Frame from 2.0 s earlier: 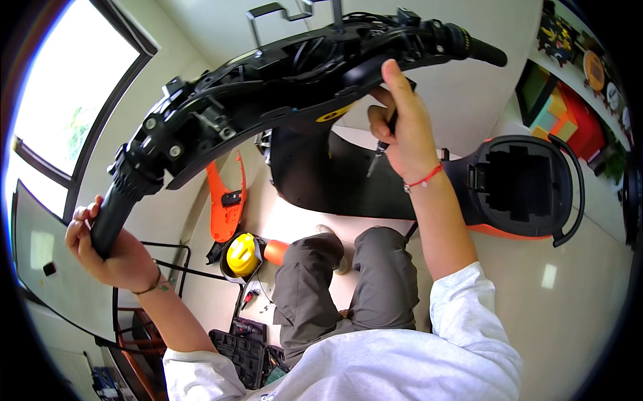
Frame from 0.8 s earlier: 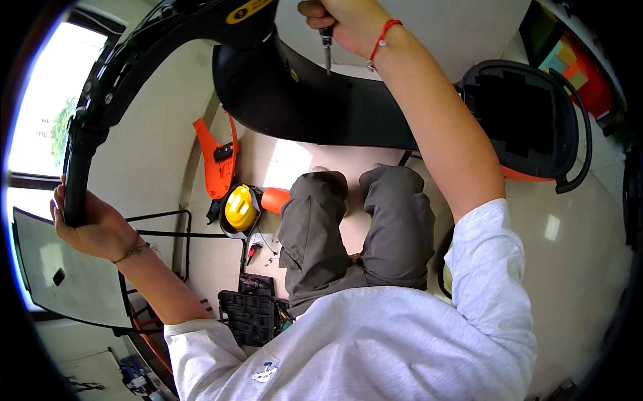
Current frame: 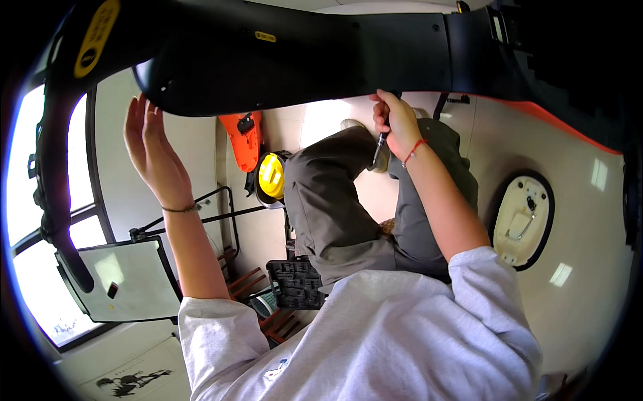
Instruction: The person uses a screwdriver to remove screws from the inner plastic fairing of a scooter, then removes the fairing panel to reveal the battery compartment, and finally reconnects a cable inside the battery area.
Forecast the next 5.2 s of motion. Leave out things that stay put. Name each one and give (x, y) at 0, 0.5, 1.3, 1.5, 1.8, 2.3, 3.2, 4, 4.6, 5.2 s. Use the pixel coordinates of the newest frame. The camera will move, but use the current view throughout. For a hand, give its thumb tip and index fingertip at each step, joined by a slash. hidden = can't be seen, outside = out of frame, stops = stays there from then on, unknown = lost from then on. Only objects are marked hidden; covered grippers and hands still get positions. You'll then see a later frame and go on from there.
black-handled screwdriver: (384, 134) (383, 133) (385, 130) (394, 126) (331, 175) (280, 194) (298, 180) (301, 176) (311, 182) (343, 212)
black inner fairing panel: (246, 62) (247, 58) (247, 62) (251, 59) (251, 59) (251, 59) (245, 69) (246, 64) (254, 75) (244, 60)
left hand: (148, 118)/(139, 99) (157, 93)/(162, 92) (154, 101)/(154, 98) (180, 156)/(172, 148) (345, 203)/(339, 182) (289, 188)/(288, 189) (303, 171)/(297, 178) (305, 169)/(298, 175) (315, 182)/(308, 180) (347, 221)/(339, 216)
right hand: (380, 93)/(373, 100) (377, 97)/(371, 101) (384, 89)/(370, 96) (392, 88)/(376, 98) (305, 177)/(308, 164) (416, 64)/(426, 62) (434, 44)/(444, 51) (436, 43)/(449, 51) (441, 46)/(453, 51) (365, 161)/(365, 148)

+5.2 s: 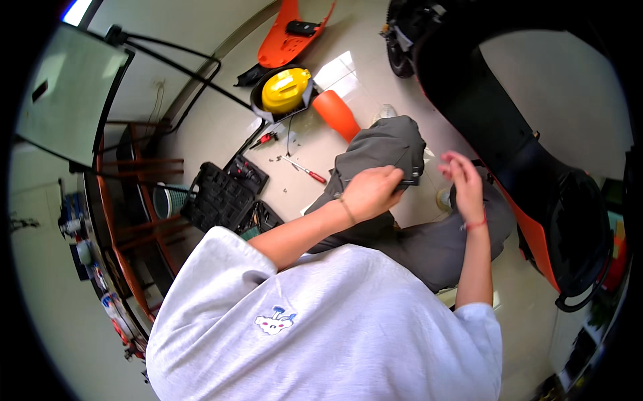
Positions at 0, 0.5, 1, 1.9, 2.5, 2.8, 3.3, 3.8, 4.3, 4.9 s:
black-handled screwdriver: (404, 182) (484, 197) (500, 211) (436, 178) (466, 174) (472, 170) (439, 111) (393, 89) (391, 86) (388, 84)
red-handled screwdriver: (309, 172) (309, 172) (318, 180) (366, 154) (487, 191) (491, 184) (494, 144) (465, 120) (443, 113) (442, 110)
left hand: (399, 192)/(398, 183) (354, 128)/(356, 129) (327, 181)/(325, 190) (367, 167)/(381, 164) (469, 187)/(465, 197) (475, 183)/(470, 191) (435, 120)/(439, 122) (386, 103)/(398, 102) stops
right hand: (452, 164)/(450, 153) (493, 194)/(494, 188) (515, 220)/(514, 218) (454, 201)/(449, 195) (442, 205)/(452, 197) (465, 189)/(457, 182) (483, 149)/(478, 159) (451, 117)/(443, 122) (422, 110)/(421, 116) (423, 98)/(416, 99)

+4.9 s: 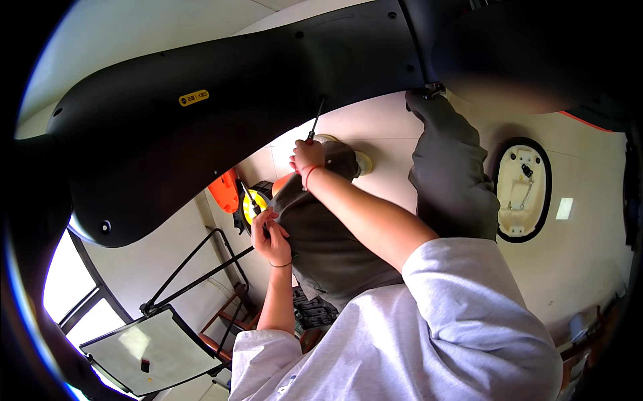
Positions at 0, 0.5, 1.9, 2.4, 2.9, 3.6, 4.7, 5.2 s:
black-handled screwdriver: (255, 208) hidden (256, 200) (281, 191) (339, 146) (367, 55) (392, 43) (399, 46)
red-handled screwdriver: (311, 134) (287, 138) (367, 126) (422, 58) (405, 57) (405, 58) (330, 48) (307, 39)
black floorboard panel: (356, 52) (356, 52) (356, 52) (356, 52) (356, 52) (344, 46) (344, 53) (348, 50)
left hand: (269, 220)/(271, 210) (263, 235)/(265, 225) (270, 214)/(272, 203) (290, 201)/(276, 187) (350, 132)/(357, 139) (386, 58)/(378, 63) (407, 61)/(392, 60) (408, 58)/(396, 57)
right hand: (298, 139)/(297, 145) (281, 135)/(281, 142) (369, 135)/(375, 132) (417, 67)/(422, 66) (402, 69)/(403, 68) (396, 65)/(398, 68) (343, 66)/(332, 45) (309, 51)/(312, 51)

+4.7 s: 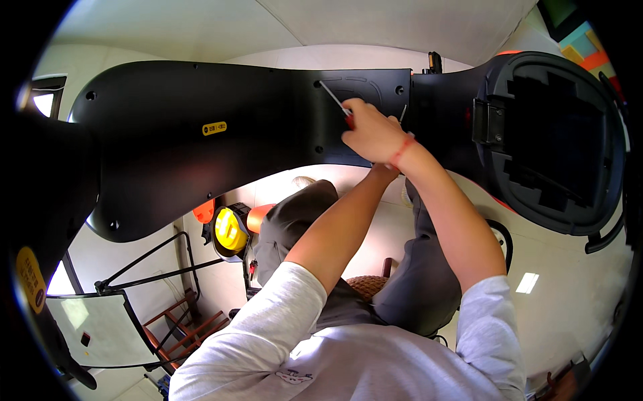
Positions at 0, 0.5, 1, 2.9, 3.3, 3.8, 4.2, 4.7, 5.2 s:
black-handled screwdriver: (402, 118) (406, 122) (402, 124) (405, 130) (396, 132) (415, 137) (417, 137) (377, 178) (268, 232)
red-handled screwdriver: (347, 112) (329, 94) (297, 99) (303, 105) (296, 102) (299, 107) (313, 109) (329, 106) (329, 103)
left hand: (409, 139)/(396, 134) (411, 136)/(401, 132) (406, 139)/(397, 136) (407, 139)/(399, 139) (401, 141)/(392, 144) (414, 142)/(408, 143) (418, 141)/(410, 142) (388, 175)/(383, 175) (284, 221)/(291, 225)
right hand: (352, 134)/(349, 109) (328, 107)/(330, 106) (275, 99)/(273, 108) (292, 109)/(297, 115) (286, 103)/(292, 110) (290, 106)/(298, 111) (305, 104)/(305, 114) (317, 102)/(319, 105) (317, 99)/(320, 98)

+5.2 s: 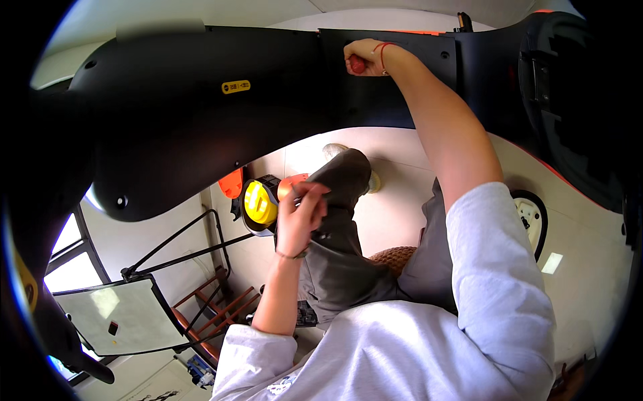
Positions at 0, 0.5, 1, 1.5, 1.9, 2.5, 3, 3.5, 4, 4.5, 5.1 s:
black-handled screwdriver: (299, 202) (285, 248) (304, 247) (306, 246) (303, 246) (302, 244) (306, 244) (305, 245) (308, 242) (324, 246) (329, 251)
red-handled screwdriver: (357, 63) (333, 66) (323, 73) (329, 65) (330, 69) (283, 46) (363, 66) (340, 69) (320, 73) (302, 78) hidden
black floorboard panel: (390, 82) (389, 79) (388, 78) (391, 74) (386, 76) (375, 81) stops
left hand: (317, 189)/(325, 192) (293, 239)/(292, 239) (307, 238)/(301, 234) (307, 237)/(303, 234) (305, 236)/(301, 233) (305, 234)/(301, 232) (308, 236)/(303, 232) (306, 235)/(301, 233) (313, 232)/(308, 228) (324, 238)/(319, 236) (323, 240)/(322, 233)
right hand: (344, 59)/(347, 59) (328, 56)/(330, 56) (323, 59)/(320, 61) (322, 55)/(320, 56) (324, 58)/(324, 60) (285, 40)/(282, 43) (366, 76)/(367, 73) (324, 38)/(327, 39) (337, 34)/(337, 34) (297, 72)/(302, 78) (284, 57)/(292, 56)

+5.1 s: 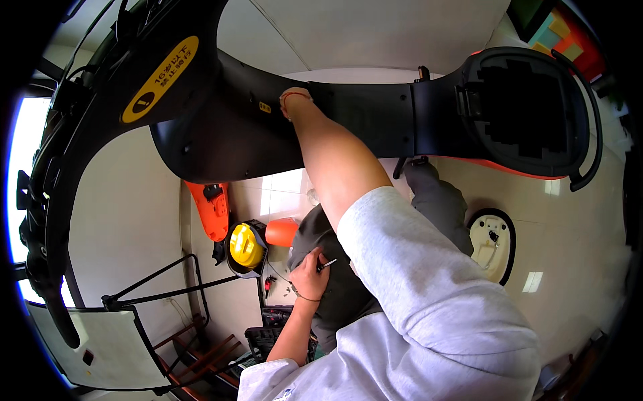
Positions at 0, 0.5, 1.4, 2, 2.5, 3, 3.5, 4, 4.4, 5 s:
black-handled screwdriver: (323, 267) (311, 270) (316, 262) (322, 261) (330, 265) (328, 265) (328, 266) (321, 264) (328, 260) (331, 201)
left hand: (316, 258)/(316, 251) (310, 260)/(309, 255) (314, 256)/(312, 249) (323, 260)/(318, 252) (326, 264)/(322, 257) (326, 263)/(320, 256) (324, 266)/(318, 259) (319, 263)/(314, 259) (327, 259)/(322, 255) (337, 202)/(347, 199)
right hand: (278, 109)/(283, 109) (294, 84)/(295, 81) (281, 97)/(280, 93) (319, 110)/(322, 105) (314, 91)/(313, 87) (280, 74)/(282, 70) (277, 75)/(280, 73) (302, 91)/(307, 90) (334, 105)/(330, 101) (344, 117)/(339, 108)

